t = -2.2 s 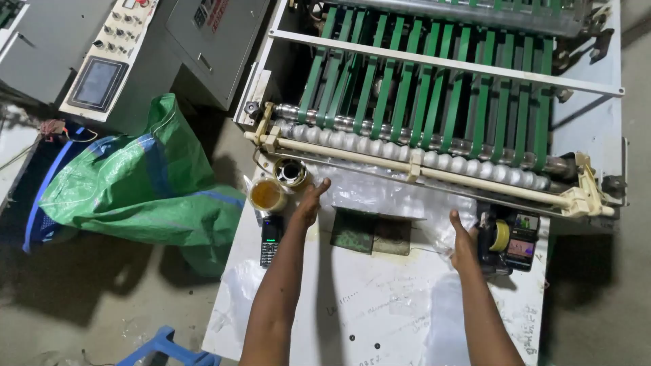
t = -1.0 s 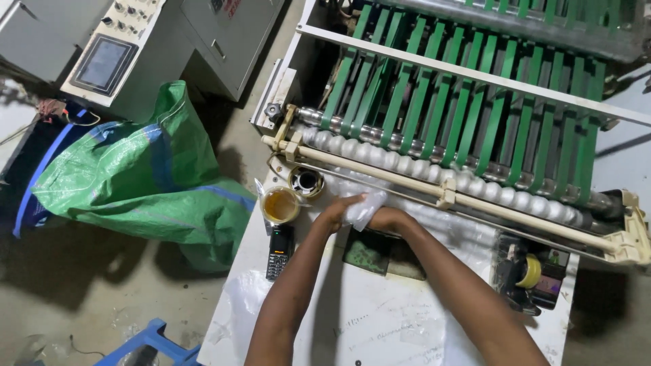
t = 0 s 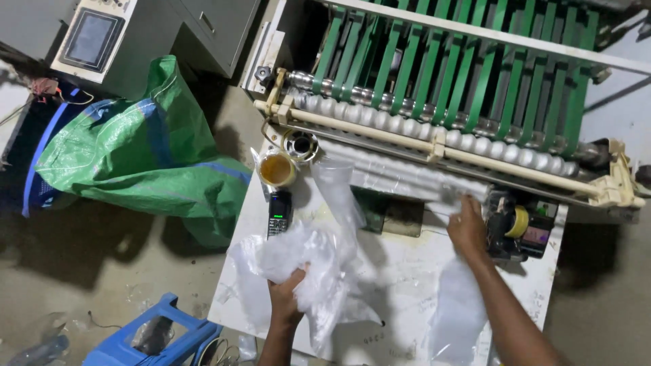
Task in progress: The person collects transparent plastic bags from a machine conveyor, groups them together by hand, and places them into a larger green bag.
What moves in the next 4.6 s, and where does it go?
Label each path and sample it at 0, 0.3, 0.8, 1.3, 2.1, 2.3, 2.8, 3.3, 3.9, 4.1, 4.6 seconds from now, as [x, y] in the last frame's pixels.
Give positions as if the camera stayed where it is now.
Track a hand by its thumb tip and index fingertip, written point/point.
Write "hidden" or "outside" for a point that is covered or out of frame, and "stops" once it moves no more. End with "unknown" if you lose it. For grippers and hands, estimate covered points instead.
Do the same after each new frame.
bunch of transparent plastic bags: [313, 266] [326, 281] [341, 280] [343, 289] [396, 303] [369, 316] hidden hidden [118, 206] [101, 218] [167, 256]
large green woven sack with blue stripes: [148, 158] [148, 158] [148, 158] [148, 158] [148, 158] [148, 158] [165, 173] [189, 172] [178, 224] [189, 230] [205, 221]
left hand: [312, 272]/[313, 270] [323, 296]/[320, 284] [333, 285]/[328, 281] [337, 289]/[337, 289] [393, 310]/[390, 290] [361, 313]/[362, 299] [140, 184]/[109, 176] [185, 230]/[188, 222] [162, 305]/[135, 312] [171, 309]/[155, 305] [166, 305]/[125, 332]
right hand: [456, 216]/[457, 195] [445, 227]/[439, 219] [366, 260]/[357, 244] [341, 272]/[341, 270] [397, 295]/[401, 275] [370, 306]/[368, 296] unknown

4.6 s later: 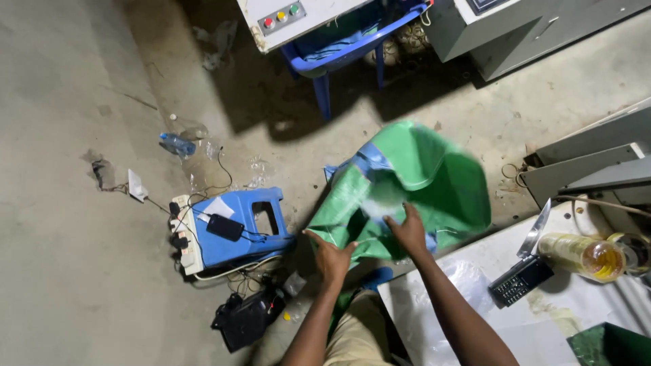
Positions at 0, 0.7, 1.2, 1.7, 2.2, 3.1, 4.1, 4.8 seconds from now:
large green woven sack with blue stripes: [402, 193] [363, 194] [338, 238] [327, 228] [332, 218] [268, 238] [275, 250] [302, 227]
left hand: [357, 245]/[308, 230] [261, 205]/[255, 203] [261, 180]/[265, 171] [272, 177]/[229, 172] [268, 260]/[262, 247] [198, 282]/[184, 286] [248, 209]/[277, 214] [472, 336]/[473, 323]
right hand: [388, 213]/[409, 201] [434, 182]/[444, 175] [398, 237]/[401, 244] [365, 274]/[371, 285] [404, 222]/[458, 191] [347, 198]/[350, 184] [406, 272]/[407, 259] outside

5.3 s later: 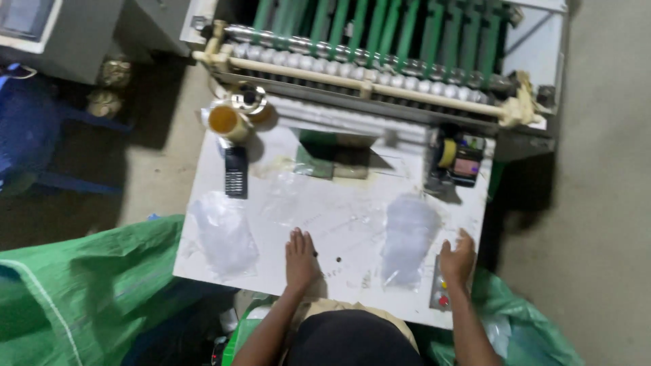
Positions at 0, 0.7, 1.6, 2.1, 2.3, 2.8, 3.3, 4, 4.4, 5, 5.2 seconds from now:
left hand: [313, 267]/[306, 233] [320, 271]/[306, 231] [390, 231]/[378, 224] [339, 250]/[322, 220] [326, 264]/[310, 228] stops
right hand: [444, 242]/[458, 232] [448, 264]/[480, 248] [428, 231]/[439, 236] [456, 264]/[482, 253] [448, 269]/[475, 264] [448, 272]/[457, 263] stops

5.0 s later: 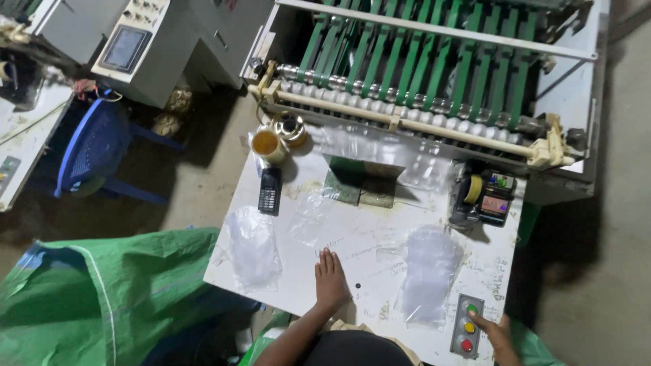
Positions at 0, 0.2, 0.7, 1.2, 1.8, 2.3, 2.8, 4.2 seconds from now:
single transparent plastic bag: hidden [366, 57] [366, 57] [366, 57] [366, 57] outside [193, 64] [275, 212]
right hand: [471, 313]/[487, 305] [471, 313]/[485, 306] [466, 325]/[473, 305] [468, 329]/[478, 308] [420, 140]/[405, 126] [380, 66]/[376, 60] [306, 167]/[298, 161] [351, 295]/[355, 263]

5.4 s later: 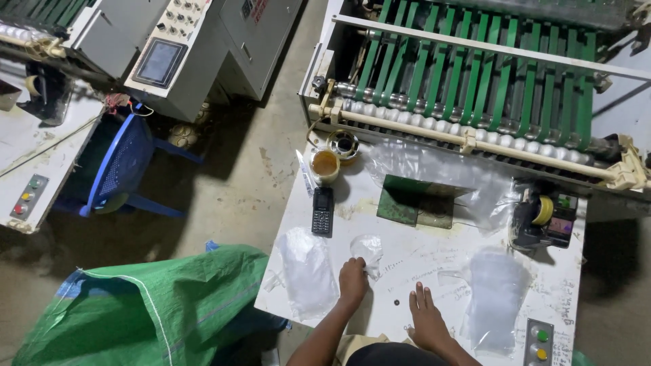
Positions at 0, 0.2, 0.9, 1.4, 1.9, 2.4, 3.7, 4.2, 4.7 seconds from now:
single transparent plastic bag: [366, 254] [368, 256] [366, 264] [373, 270] [372, 272] [372, 274] [375, 273] [376, 266] [382, 251]
left hand: [360, 271]/[363, 270] [357, 275]/[362, 273] [365, 277]/[365, 267] [364, 277]/[368, 274] [364, 278]/[367, 274] [364, 278]/[367, 275] [367, 278]/[367, 274] [374, 273]/[370, 268] [377, 237]/[362, 217]

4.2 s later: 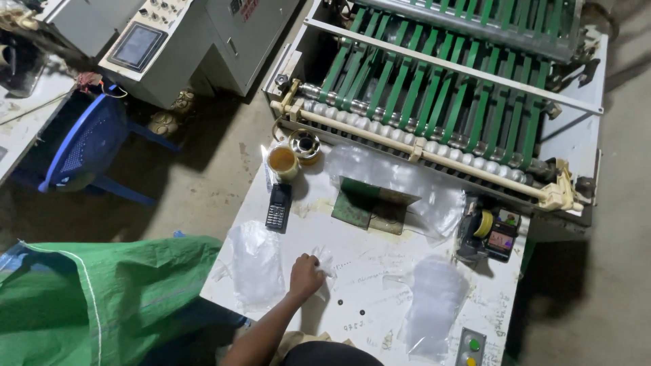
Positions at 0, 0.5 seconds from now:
single transparent plastic bag: [322, 263] [329, 248]
left hand: [320, 270]/[317, 265] [325, 235]/[314, 215]

